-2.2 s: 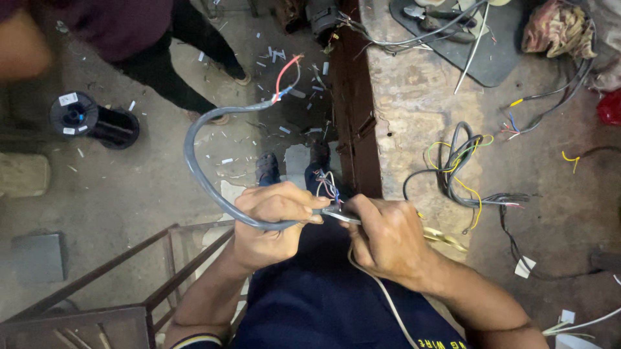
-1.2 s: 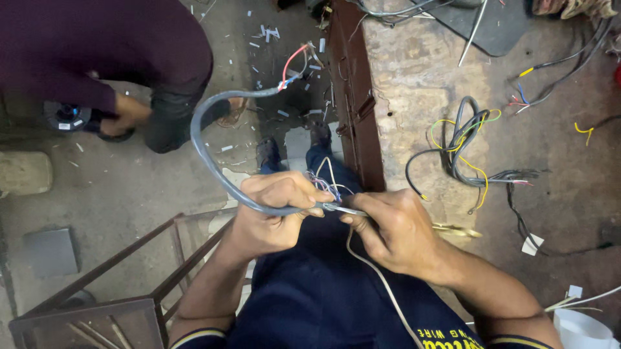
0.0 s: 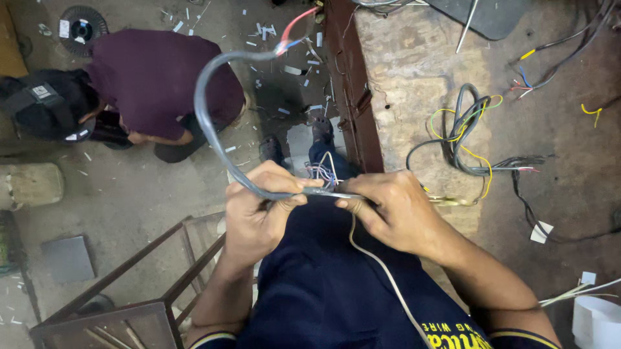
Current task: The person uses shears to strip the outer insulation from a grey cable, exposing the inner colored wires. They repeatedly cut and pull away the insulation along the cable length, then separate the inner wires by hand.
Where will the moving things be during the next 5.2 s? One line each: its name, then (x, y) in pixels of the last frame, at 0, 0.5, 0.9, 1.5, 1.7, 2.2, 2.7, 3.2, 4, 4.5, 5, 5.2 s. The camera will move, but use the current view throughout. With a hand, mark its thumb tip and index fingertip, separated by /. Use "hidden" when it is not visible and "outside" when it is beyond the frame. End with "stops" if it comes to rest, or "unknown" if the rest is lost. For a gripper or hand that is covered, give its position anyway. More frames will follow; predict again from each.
grey cable with colored inner wires: (209, 131) (190, 130) (223, 169) (273, 135) (334, 141) (292, 162) (276, 172) (270, 179) (249, 189) (260, 188) (270, 200) (272, 203)
brass-handled shears: (393, 199) (399, 191) (361, 194) (374, 175) (410, 127) (350, 181) (371, 160) (405, 180) (414, 180) (410, 196) (349, 174) (352, 175)
left hand: (301, 189)/(302, 192) (290, 176)/(281, 174) (307, 185)/(277, 163) (294, 195)/(294, 177) (283, 200)/(292, 196) (303, 166)/(299, 139) (290, 144)/(298, 145) (302, 152)/(296, 134) (291, 151)/(274, 124) (304, 157)/(280, 116) (321, 186)/(313, 130) (321, 187)/(319, 136)
right hand: (342, 204)/(344, 195) (353, 199)/(354, 179) (333, 193)/(324, 187) (350, 171)/(351, 176) (373, 121)/(376, 125) (328, 174)/(328, 175) (347, 162)/(345, 143) (380, 164)/(389, 139) (433, 204)/(429, 183) (404, 227)/(413, 208) (340, 231)/(358, 169) (340, 227)/(361, 172)

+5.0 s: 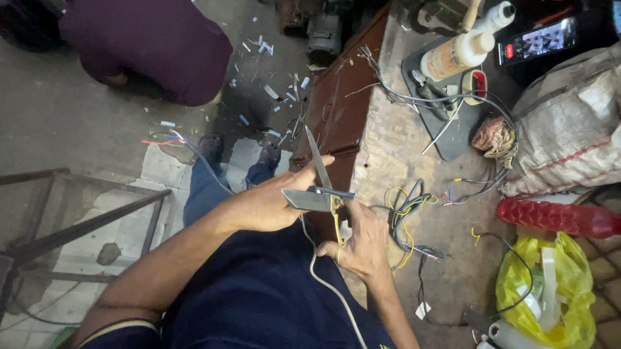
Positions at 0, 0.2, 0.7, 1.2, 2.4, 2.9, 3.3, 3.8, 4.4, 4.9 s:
grey cable with colored inner wires: (257, 197) (258, 200) (249, 199) (257, 194) (284, 150) (258, 73) (241, 75) outside (121, 27) (169, 53)
brass-handled shears: (334, 206) (333, 208) (330, 211) (383, 226) (390, 224) (390, 224) (390, 224) (390, 224) (370, 219) (358, 217)
left hand: (313, 205)/(329, 155) (315, 206)/(332, 162) (312, 206)/(324, 172) (321, 194)/(326, 184) (288, 176)/(290, 167) (308, 156)/(308, 148) (313, 162)/(308, 154) outside (36, 17)/(54, 40) (157, 66)/(186, 109)
right hand: (310, 252)/(340, 204) (309, 250)/(340, 208) (316, 234)/(337, 228) (369, 249)/(384, 239) (320, 174)/(307, 178) (320, 185)/(304, 186) (315, 187)/(305, 195) (327, 195)/(324, 200) (422, 191)/(373, 162) (358, 221)/(365, 199)

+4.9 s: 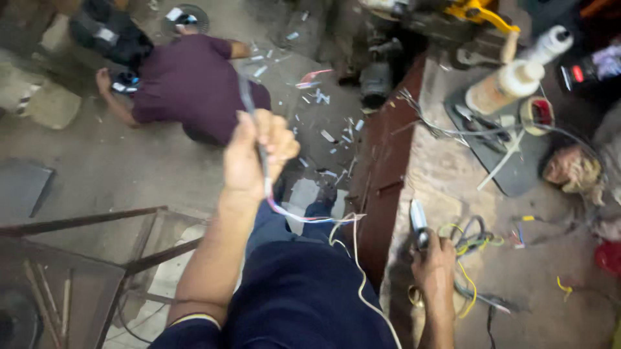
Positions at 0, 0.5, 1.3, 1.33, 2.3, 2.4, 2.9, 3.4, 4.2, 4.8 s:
grey cable with colored inner wires: (249, 107) (262, 99) (308, 135) (305, 135) (300, 106) (299, 103) (308, 107) (314, 114) (309, 126) (298, 126)
brass-handled shears: (421, 247) (441, 247) (349, 202) (348, 204) (381, 234) (379, 238) (374, 250) (375, 245) (381, 255) (375, 243)
left hand: (241, 117)/(259, 146) (237, 104)/(279, 153) (302, 130)/(322, 149) (301, 130)/(319, 148) (281, 108)/(301, 146) (278, 108)/(299, 150) (283, 120)/(308, 165) (291, 125)/(311, 171) (297, 140)/(312, 178) (285, 144)/(305, 180)
right hand: (421, 252)/(428, 229) (432, 239)/(450, 219) (336, 195)/(339, 193) (337, 196)/(340, 193) (366, 224)/(342, 212) (359, 228)/(338, 218) (344, 231)/(338, 242) (343, 231)/(342, 247) (355, 242)/(351, 227) (339, 224)/(346, 222)

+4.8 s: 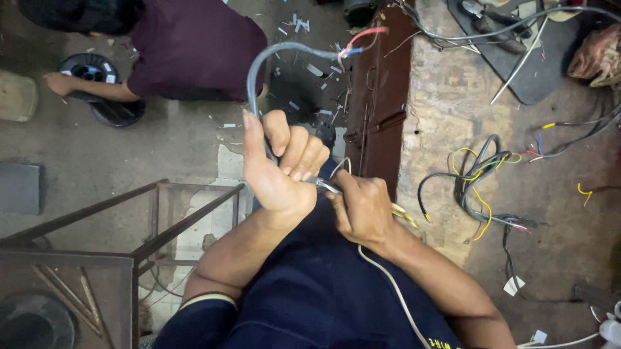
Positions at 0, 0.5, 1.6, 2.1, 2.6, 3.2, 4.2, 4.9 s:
grey cable with colored inner wires: (251, 87) (277, 100) (281, 100) (297, 107) (268, 109) (281, 106) (306, 117) (302, 116)
brass-handled shears: (371, 204) (381, 215) (386, 209) (400, 217) (396, 208) (396, 219) (409, 226) (406, 226)
left hand: (242, 114)/(275, 153) (261, 129)/(292, 172) (269, 140)/(295, 181) (292, 148)/(310, 182) (272, 164)/(301, 190) (268, 146)/(294, 191) (297, 152)/(313, 195) (290, 159)/(308, 204)
right hand: (329, 190)/(336, 185) (332, 203)/(337, 197) (334, 205)/(339, 196) (343, 207)/(348, 196) (337, 205)/(348, 191) (343, 220)/(343, 210) (356, 226)/(354, 207) (358, 233)/(351, 212)

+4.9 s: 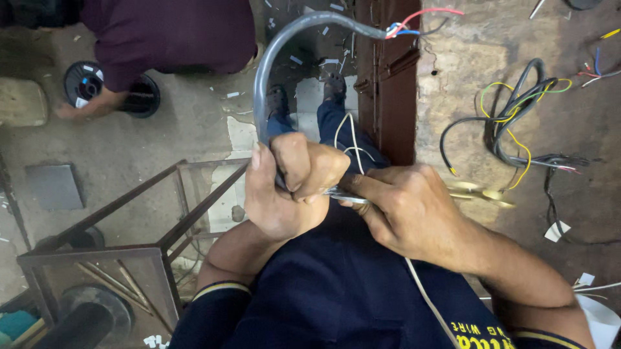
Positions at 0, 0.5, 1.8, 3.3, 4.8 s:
grey cable with colored inner wires: (260, 87) (292, 88) (289, 92) (288, 95) (275, 82)
brass-handled shears: (417, 195) (426, 198) (423, 202) (432, 206) (424, 191)
left hand: (252, 147)/(291, 191) (281, 142)/(308, 182) (287, 135)/(312, 176) (282, 163)/(310, 196) (269, 146)/(305, 187)
right hand: (362, 208)/(352, 185) (362, 201)/(356, 182) (360, 203)/(359, 184) (371, 213)/(364, 193) (384, 198)/(388, 183)

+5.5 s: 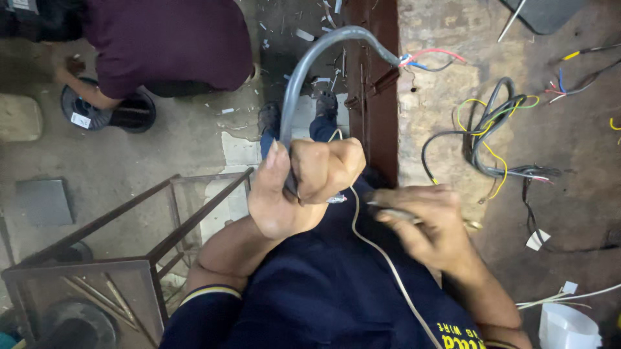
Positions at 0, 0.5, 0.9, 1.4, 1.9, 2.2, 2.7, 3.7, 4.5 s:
grey cable with colored inner wires: (293, 92) (339, 115) (324, 104) (301, 103) (275, 95) (320, 104) (329, 107) (316, 77) (338, 94)
brass-handled shears: (422, 217) (418, 222) (419, 222) (414, 219) (413, 210) (432, 216) (432, 226) (461, 183) (439, 235)
left hand: (270, 148)/(298, 197) (311, 173)/(324, 210) (312, 153)/(326, 190) (298, 163)/(320, 200) (282, 158)/(308, 201) (315, 177)/(333, 210) (332, 176)/(343, 206) (318, 112)/(314, 158) (319, 157)/(324, 194)
right hand: (392, 213)/(384, 200) (360, 222)/(357, 209) (364, 221)/(359, 196) (362, 225)/(359, 196) (357, 223)/(363, 203) (384, 233)/(365, 199) (374, 233)/(371, 206) (459, 187)/(441, 177) (396, 227)/(384, 203)

